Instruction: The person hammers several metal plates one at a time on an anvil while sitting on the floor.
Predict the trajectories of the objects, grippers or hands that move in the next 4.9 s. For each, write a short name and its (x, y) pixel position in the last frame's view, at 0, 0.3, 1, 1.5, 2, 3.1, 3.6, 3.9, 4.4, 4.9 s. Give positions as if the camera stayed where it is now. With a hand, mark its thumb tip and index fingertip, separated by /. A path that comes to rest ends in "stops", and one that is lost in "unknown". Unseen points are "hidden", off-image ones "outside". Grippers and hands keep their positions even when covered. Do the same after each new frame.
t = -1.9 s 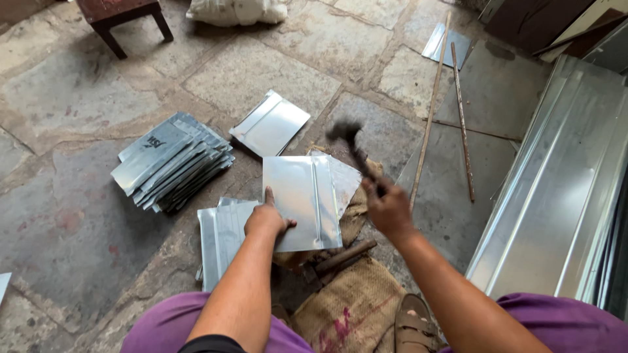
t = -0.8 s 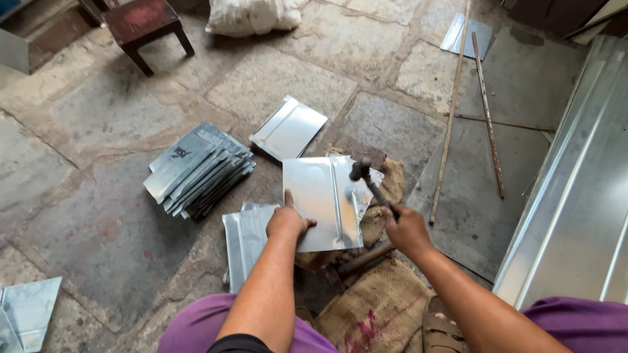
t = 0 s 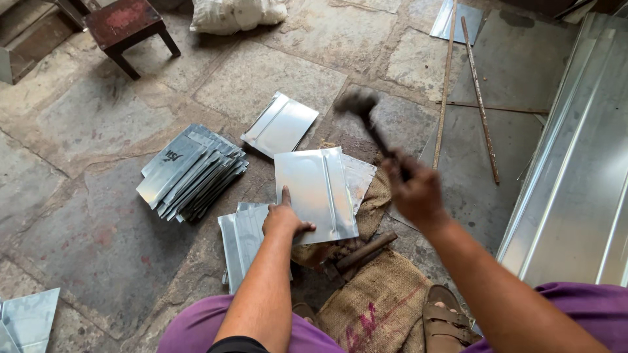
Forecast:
ball-peen hammer: (373, 130) (384, 177) (367, 191) (398, 170) (413, 112) (377, 132) (368, 179) (413, 134) (383, 126) (378, 157)
ridged metal plate: (315, 195) (315, 194) (315, 192) (315, 190) (315, 186) (315, 181) stops
left hand: (315, 230)/(281, 185) (316, 228)/(282, 186) (316, 224)/(281, 184) (316, 230)/(283, 185) (316, 223)/(280, 184) (317, 222)/(283, 184) (316, 217)/(281, 181) stops
right hand: (389, 163)/(385, 160) (384, 191)/(380, 188) (375, 207)/(374, 207) (395, 190)/(390, 185) (412, 166)/(411, 149) (393, 168)/(390, 160) (383, 201)/(381, 197) (406, 176)/(407, 161) (398, 171)/(398, 154) (392, 188)/(389, 178)

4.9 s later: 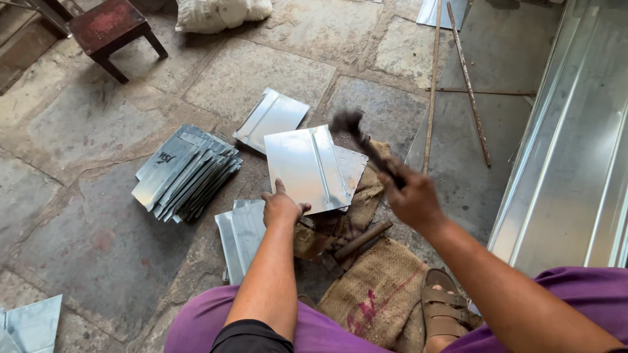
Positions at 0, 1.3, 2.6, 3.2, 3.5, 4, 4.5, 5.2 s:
ball-peen hammer: (367, 146) (378, 144) (368, 197) (458, 120) (491, 89) (476, 104) (470, 107) (384, 156)
ridged metal plate: (305, 171) (304, 169) (299, 170) (314, 163) (318, 149) (320, 188) (307, 178) (306, 175)
left hand: (311, 205)/(274, 176) (307, 202)/(271, 176) (306, 202)/(255, 176) (295, 166)/(298, 172) (298, 159)/(294, 161) (291, 189)/(273, 200) (310, 199)/(268, 191) (309, 198)/(265, 190)
right hand: (382, 176)/(380, 167) (386, 179)/(383, 163) (389, 217)/(388, 216) (438, 144)/(436, 161) (468, 112)/(461, 130) (451, 129)/(452, 142) (436, 147)/(442, 137) (375, 182)/(376, 176)

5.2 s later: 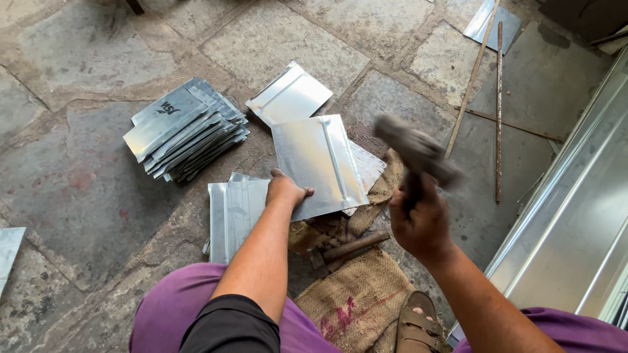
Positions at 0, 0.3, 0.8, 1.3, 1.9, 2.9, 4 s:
ball-peen hammer: (414, 172) (363, 209) (372, 198) (422, 195) (411, 199) (452, 137) (414, 134)
ridged metal plate: (318, 166) (318, 166) (320, 168) (324, 172) (327, 175) (327, 180) (328, 183)
left hand: (315, 190)/(271, 170) (316, 189)/(269, 167) (317, 193)/(271, 167) (317, 197)/(275, 168) (318, 198)/(278, 169) (319, 203)/(279, 172) (318, 209)/(278, 175)
right hand: (396, 196)/(399, 191) (374, 230)/(377, 216) (378, 214)/(377, 203) (398, 197)/(399, 200) (387, 199)/(390, 203) (419, 169)/(422, 166) (402, 168)/(402, 167)

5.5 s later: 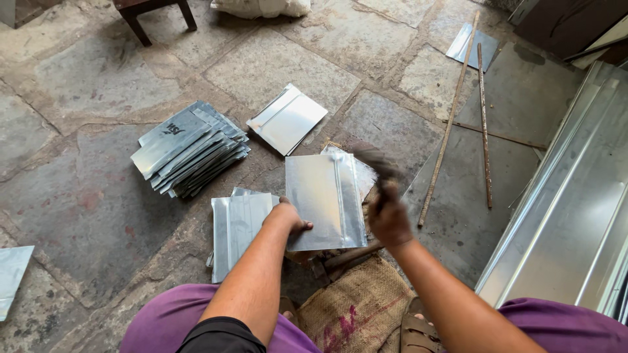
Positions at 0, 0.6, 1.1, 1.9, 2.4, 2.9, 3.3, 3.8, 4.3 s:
ball-peen hammer: (383, 178) (393, 173) (430, 158) (352, 184) (384, 165) (393, 146) (365, 148) (358, 171) (413, 202)
ridged metal plate: (325, 201) (324, 203) (324, 205) (322, 208) (323, 207) (322, 208) (321, 208) (319, 206) (326, 179)
left hand: (315, 228)/(276, 192) (312, 231)/(285, 183) (310, 234)/(285, 184) (307, 237)/(284, 186) (308, 238)/(284, 186) (307, 239)/(284, 187) (306, 239)/(281, 187) (301, 229)/(275, 182) (313, 162)/(313, 166)
right hand: (375, 189)/(378, 182) (380, 186)/(384, 180) (394, 171)/(399, 169) (364, 203)/(367, 191) (371, 181)/(373, 175) (372, 167)/(378, 159) (366, 177)/(371, 171) (356, 193)/(360, 189) (402, 203)/(399, 209)

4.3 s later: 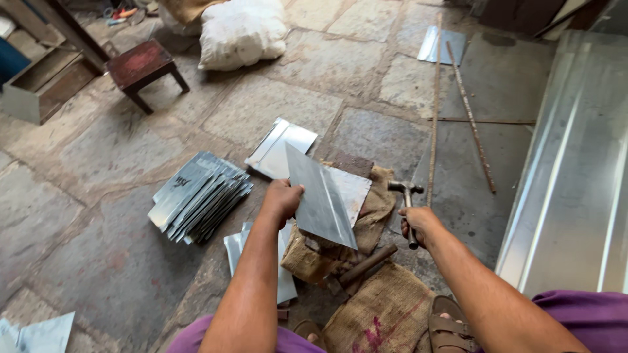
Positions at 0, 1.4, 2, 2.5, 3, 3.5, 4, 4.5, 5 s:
ball-peen hammer: (407, 203) (484, 183) (370, 197) (365, 222) (365, 229) (413, 191) (427, 155) (386, 148) (366, 165)
left hand: (303, 186)/(305, 189) (320, 216)/(284, 211) (322, 222)/(278, 201) (324, 221)/(279, 202) (323, 221)/(280, 203) (324, 222)/(281, 202) (325, 224)/(280, 203) (325, 226)/(281, 204) (324, 229)/(281, 204)
right hand: (397, 205)/(396, 212) (570, 167)/(536, 180) (383, 224)/(384, 223) (380, 243)/(381, 230) (380, 243)/(379, 229) (389, 203)/(391, 201) (393, 183)/(398, 186) (383, 184)/(384, 181) (372, 195)/(373, 197)

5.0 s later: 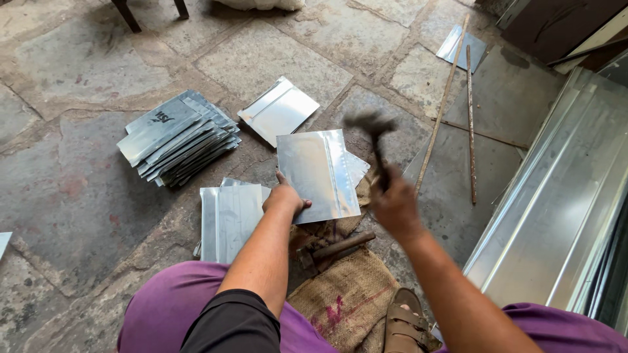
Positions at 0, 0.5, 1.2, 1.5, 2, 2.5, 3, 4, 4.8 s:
ball-peen hammer: (377, 147) (354, 179) (378, 141) (393, 177) (418, 151) (388, 125) (364, 148) (342, 178) (363, 133)
ridged metal plate: (317, 176) (317, 177) (317, 179) (317, 179) (317, 181) (317, 184) (316, 187) (315, 191) (316, 195)
left hand: (311, 203)/(272, 167) (312, 205)/(274, 168) (313, 207)/(274, 168) (313, 209)/(274, 169) (313, 213)/(275, 170) (313, 216)/(275, 171) (313, 220)/(277, 172) (312, 227)/(276, 174) (310, 230)/(276, 177)
right hand: (375, 179)/(375, 181) (367, 208)/(369, 202) (378, 175)/(379, 170) (379, 180)/(380, 180) (391, 166)/(395, 164) (373, 159)/(376, 158) (367, 183)/(369, 177) (356, 198)/(358, 190) (360, 169)/(363, 164)

